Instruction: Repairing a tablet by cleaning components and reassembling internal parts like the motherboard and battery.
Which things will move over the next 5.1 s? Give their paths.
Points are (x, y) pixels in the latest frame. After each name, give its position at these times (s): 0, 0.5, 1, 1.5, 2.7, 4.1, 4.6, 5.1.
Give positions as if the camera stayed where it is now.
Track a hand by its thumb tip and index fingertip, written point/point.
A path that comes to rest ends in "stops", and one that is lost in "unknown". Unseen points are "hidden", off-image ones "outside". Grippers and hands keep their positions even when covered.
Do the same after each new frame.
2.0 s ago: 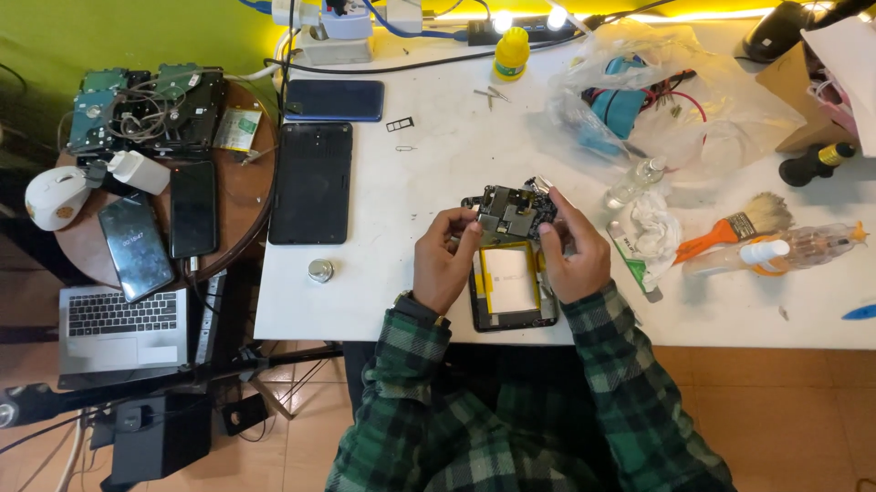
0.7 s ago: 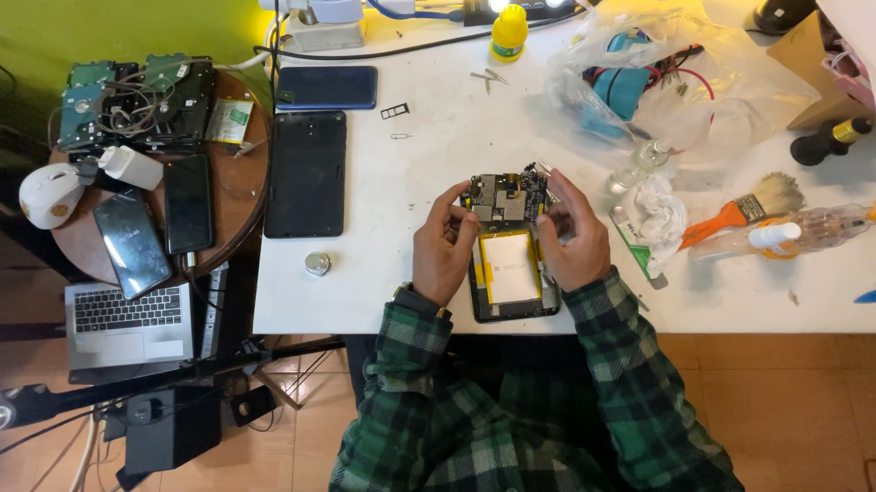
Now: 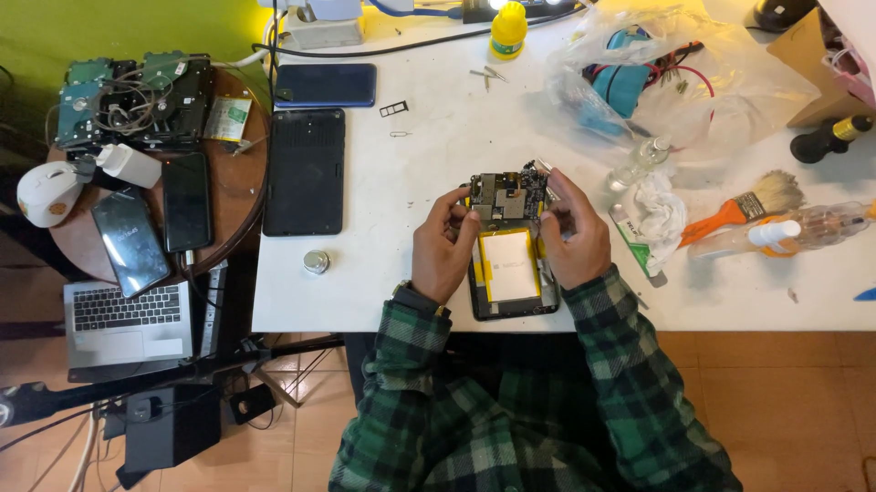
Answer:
black tablet motherboard: (506, 197) (515, 193) (519, 190) (524, 187) (533, 181) (560, 230) stops
left hand: (471, 216)/(467, 191) (474, 218)/(472, 186) (465, 212)/(468, 192) (462, 219)/(459, 201) (441, 214)/(462, 210) (443, 219)/(460, 209) (445, 219)/(461, 208) (456, 219)/(461, 209)
right hand: (552, 215)/(557, 170) (551, 206)/(564, 172) (555, 203)/(568, 176) (560, 201)/(574, 173) (563, 210)/(574, 174) (573, 204)/(569, 195) (550, 214)/(566, 200) (546, 216)/(570, 199)

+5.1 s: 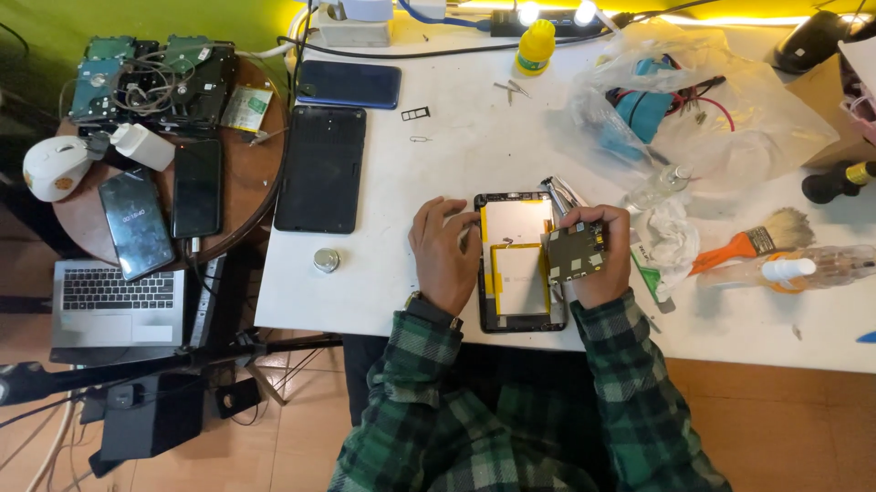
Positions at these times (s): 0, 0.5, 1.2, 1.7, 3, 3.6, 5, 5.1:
left hand: (471, 229)/(477, 219) (475, 229)/(477, 217) (480, 213)/(484, 190) (476, 208)/(484, 194) stops
right hand: (563, 233)/(589, 219) (556, 234)/(587, 217) (555, 234)/(584, 217) (551, 238)/(582, 217) (549, 235)/(577, 214) (557, 232)/(570, 213) (553, 231)/(562, 214) (553, 231)/(562, 214)

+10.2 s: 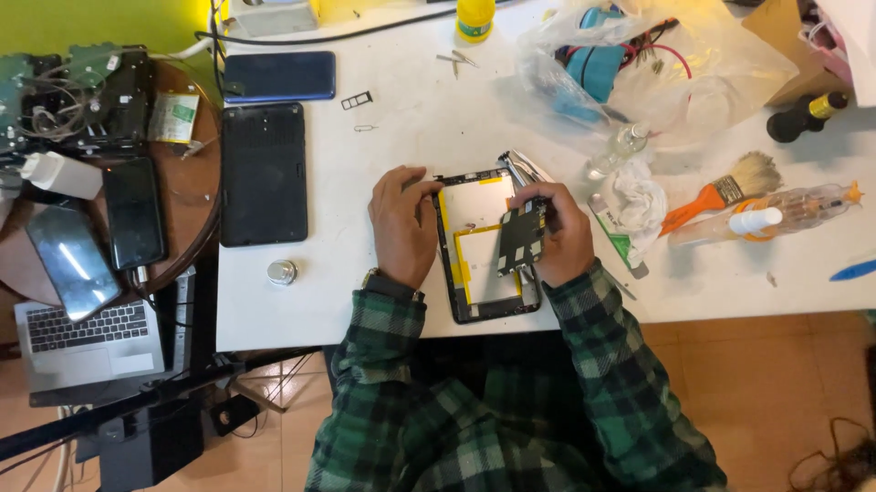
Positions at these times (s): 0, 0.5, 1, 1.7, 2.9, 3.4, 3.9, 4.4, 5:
black tablet motherboard: (521, 236) (508, 245) (508, 242) (495, 250) (535, 239) hidden hidden hidden (527, 205)
opened tablet body with battery: (487, 246) (487, 246) (487, 246) (487, 246) (501, 236) (549, 202) (504, 182) (492, 188) (490, 224)
left hand: (424, 199)/(440, 191) (402, 201)/(425, 181) (384, 187)/(362, 165) (440, 269)/(417, 251) (471, 258)/(478, 222) (560, 278)/(552, 230) (456, 219)/(452, 198) (459, 223)/(433, 187) (514, 264)/(482, 200)
right hand: (509, 213)/(518, 198) (521, 206)/(518, 208) (535, 207)/(522, 215) (542, 243)/(524, 234) (558, 237)/(545, 229) (560, 213)/(584, 192) (532, 216)/(550, 193) (508, 202)/(522, 176) (508, 203)/(544, 168)

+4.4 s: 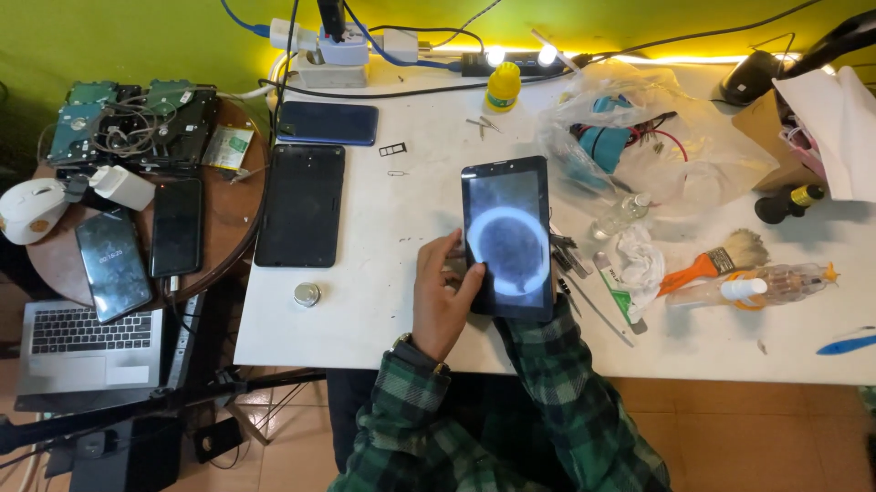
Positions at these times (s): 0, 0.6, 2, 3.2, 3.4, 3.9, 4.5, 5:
black tablet motherboard: hidden (542, 256) (533, 221) (489, 224) (490, 227) (484, 230) (475, 231) (475, 232)
opened tablet body with battery: (508, 238) (507, 270) (490, 278) stops
left hand: (480, 266)/(458, 231) (530, 305)/(504, 246) (481, 286)/(448, 269) (452, 248)/(452, 223) (455, 249)/(450, 231) (453, 246)/(447, 231) (450, 245)/(439, 219) (449, 246)/(436, 216)
right hand: (523, 251)/(537, 230) (525, 252)/(559, 225) (539, 248)/(560, 232) (519, 235)/(531, 198) (532, 234)/(532, 207) (543, 238)/(524, 209) (521, 242)/(527, 207) (527, 242)/(528, 213)

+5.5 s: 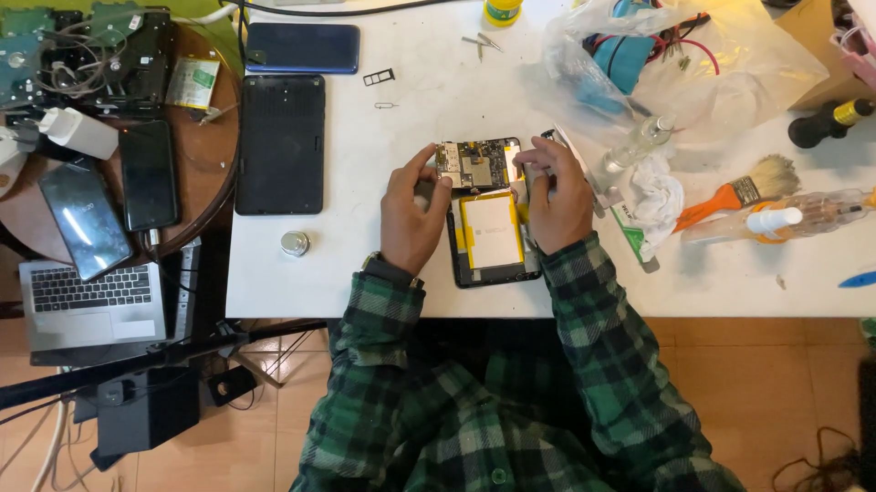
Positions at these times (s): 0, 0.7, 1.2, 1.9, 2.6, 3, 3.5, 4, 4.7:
left hand: (444, 181)/(429, 148) (447, 181)/(449, 162) (456, 184)/(442, 154) (442, 184)/(444, 160) (437, 184)/(443, 164) (442, 185)/(445, 165) stops
right hand: (545, 172)/(532, 140) (546, 170)/(532, 141) (544, 169)/(532, 143) (540, 169)/(533, 144) (526, 175)/(530, 144) (528, 174)/(527, 146) (520, 175)/(528, 148) (514, 175)/(514, 159) (507, 177)/(512, 151)

